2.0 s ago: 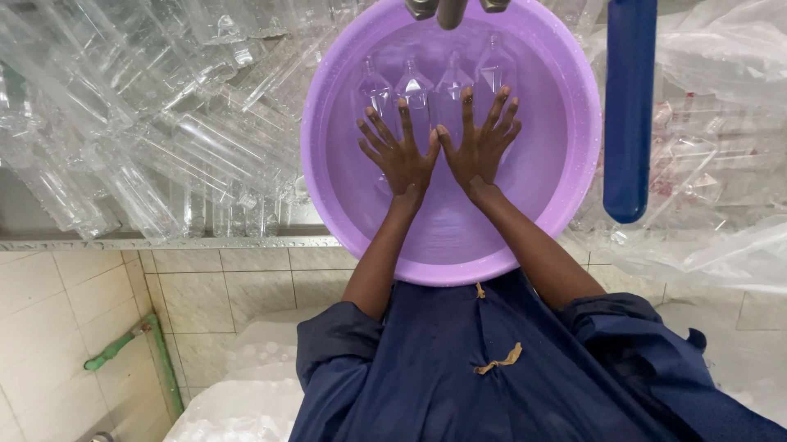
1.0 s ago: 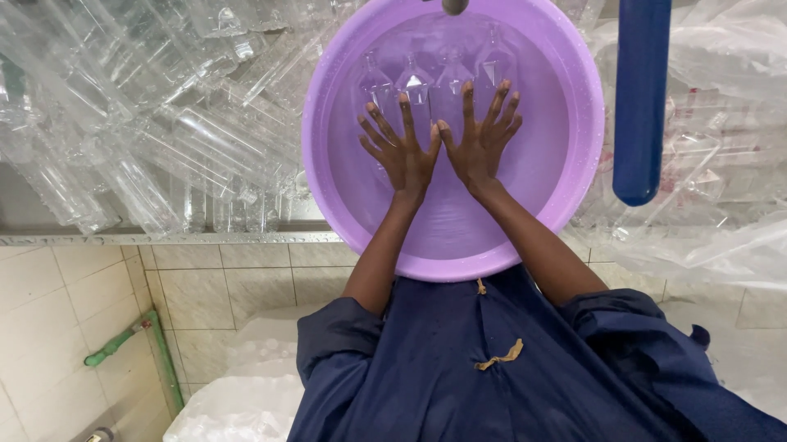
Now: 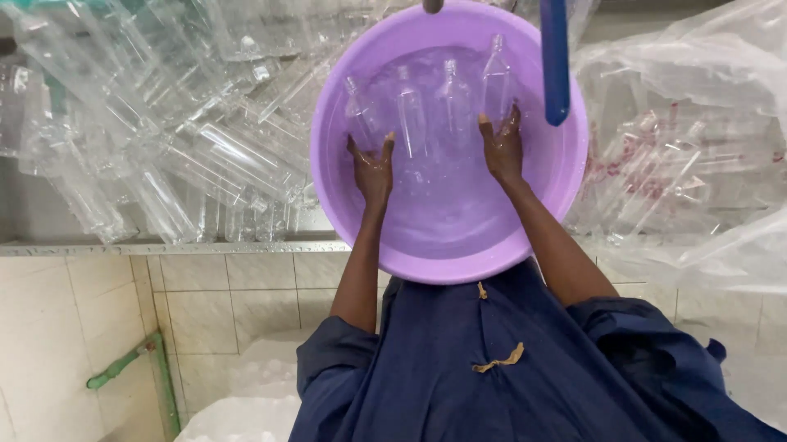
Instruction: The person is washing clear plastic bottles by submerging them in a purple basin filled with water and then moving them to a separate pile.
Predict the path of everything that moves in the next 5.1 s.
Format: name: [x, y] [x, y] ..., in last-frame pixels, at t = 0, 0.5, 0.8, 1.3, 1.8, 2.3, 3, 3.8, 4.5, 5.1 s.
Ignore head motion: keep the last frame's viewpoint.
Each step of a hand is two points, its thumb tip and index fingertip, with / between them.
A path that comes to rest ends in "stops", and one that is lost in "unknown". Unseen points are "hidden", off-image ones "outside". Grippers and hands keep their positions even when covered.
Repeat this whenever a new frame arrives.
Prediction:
clear plastic bottle: [365, 125] [373, 161] [379, 186] stops
clear plastic bottle: [413, 123] [426, 145] [434, 177] [444, 194] [441, 251] [416, 231] [434, 245] [461, 266] [448, 262] [430, 238]
clear plastic bottle: [456, 113] [481, 143] [486, 172] [497, 209] [508, 252] [492, 225] [496, 240] [506, 264] [484, 260] [518, 236]
left hand: [393, 135]/[348, 131] [417, 136]/[414, 139] [426, 174]/[425, 163] [444, 195]/[440, 182] [431, 254]/[446, 219] [412, 244]/[441, 213] [425, 244]/[458, 228] [453, 232]/[498, 238] [452, 202]/[487, 234] [411, 208]/[460, 214]
right hand: [480, 113]/[517, 93] [509, 139]/[492, 137] [518, 210]/[511, 174] [492, 239]/[496, 186] [514, 232]/[506, 186] [506, 256]/[498, 225] [503, 277]/[487, 247] [535, 249]/[492, 237] [513, 226]/[481, 229] [540, 216]/[472, 223]

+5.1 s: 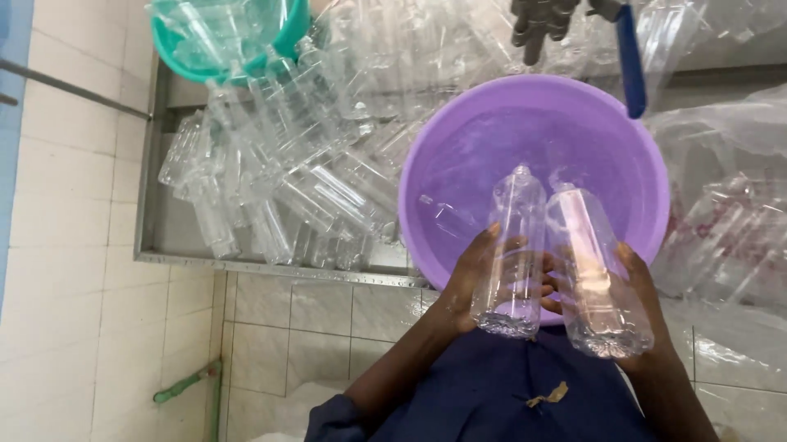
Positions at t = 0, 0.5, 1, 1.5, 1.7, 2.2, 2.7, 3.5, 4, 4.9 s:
clear plastic bottle: [457, 223] [457, 223] [457, 223] [457, 223] [457, 223] [457, 223] [482, 216] [511, 211] [513, 258] [514, 252]
clear plastic bottle: [512, 254] [492, 249] [401, 237] [267, 110] [276, 115] stops
clear plastic bottle: [595, 270] [595, 270] [464, 239] [304, 95] stops
clear plastic bottle: hidden [563, 166] [563, 166] [563, 166] [563, 166] [563, 166] [559, 177] [571, 206] [571, 262] [567, 269]
left hand: [495, 226]/[538, 240] [467, 220]/[533, 248] [402, 234]/[408, 233] [314, 119]/[267, 107] [324, 124]/[278, 110] [294, 224]/[277, 227] [509, 217]/[485, 222] [504, 208]/[504, 203] [523, 241]/[512, 227] [518, 251]/[520, 239]
right hand: [619, 242]/[550, 251] [609, 241]/[539, 254] [459, 233]/[474, 202] [322, 129]/[335, 95] [404, 167]/[401, 141] [559, 206]/[616, 170] [542, 207]/[573, 186] [567, 218]/[551, 207] [565, 254]/[560, 249] [570, 281]/[550, 263]

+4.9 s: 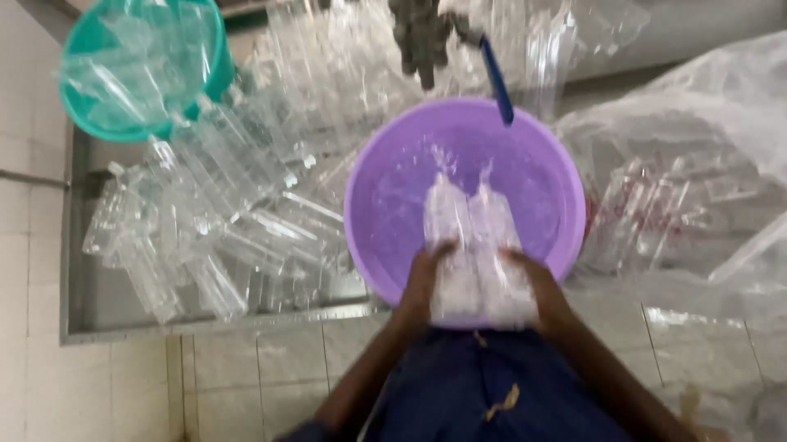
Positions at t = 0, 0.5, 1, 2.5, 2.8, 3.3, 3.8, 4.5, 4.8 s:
clear plastic bottle: [450, 249] [438, 250] [445, 259] [449, 260] [444, 264] [425, 265] [424, 254] [406, 257] [419, 217]
clear plastic bottle: [499, 255] [490, 256] [497, 268] [504, 265] [503, 272] [488, 263] [488, 256] [493, 249] [537, 219]
left hand: [455, 247]/[459, 236] [450, 240]/[463, 239] [450, 258]/[452, 253] [452, 244]/[455, 251] [427, 252]/[465, 252] [405, 270]/[430, 243] [401, 229]/[456, 241] [381, 235]/[441, 244] [394, 199]/[456, 205]
right hand: [509, 267]/[490, 253] [498, 252]/[483, 245] [492, 268]/[469, 265] [507, 252]/[473, 268] [514, 260]/[475, 271] [515, 259]/[483, 242] [514, 239]/[461, 242] [509, 224]/[459, 245] [543, 208]/[496, 212]

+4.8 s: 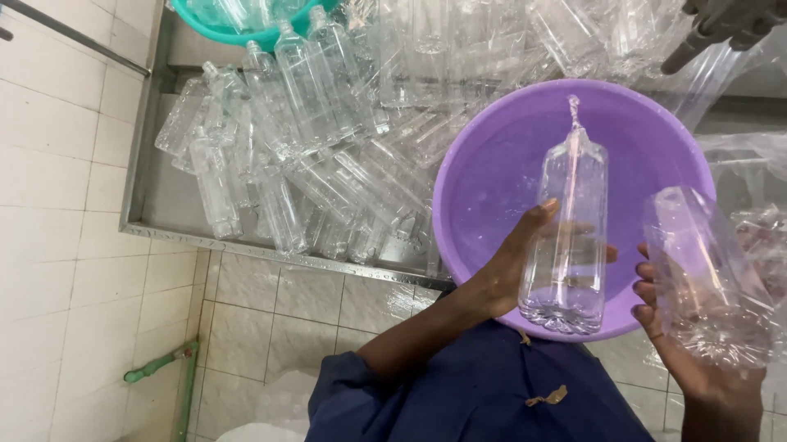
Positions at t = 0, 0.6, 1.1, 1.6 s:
clear plastic bottle: [567, 233] [481, 250] [367, 74] [366, 93]
clear plastic bottle: [707, 275] [542, 238] [426, 71] [411, 82]
left hand: [549, 208]/[601, 229] [459, 215]/[493, 238] [419, 103]/[355, 75] [345, 173]/[292, 173]
right hand: [723, 266]/[644, 249] [582, 217]/[536, 223] [439, 123]/[465, 85] [630, 244]/[630, 233]

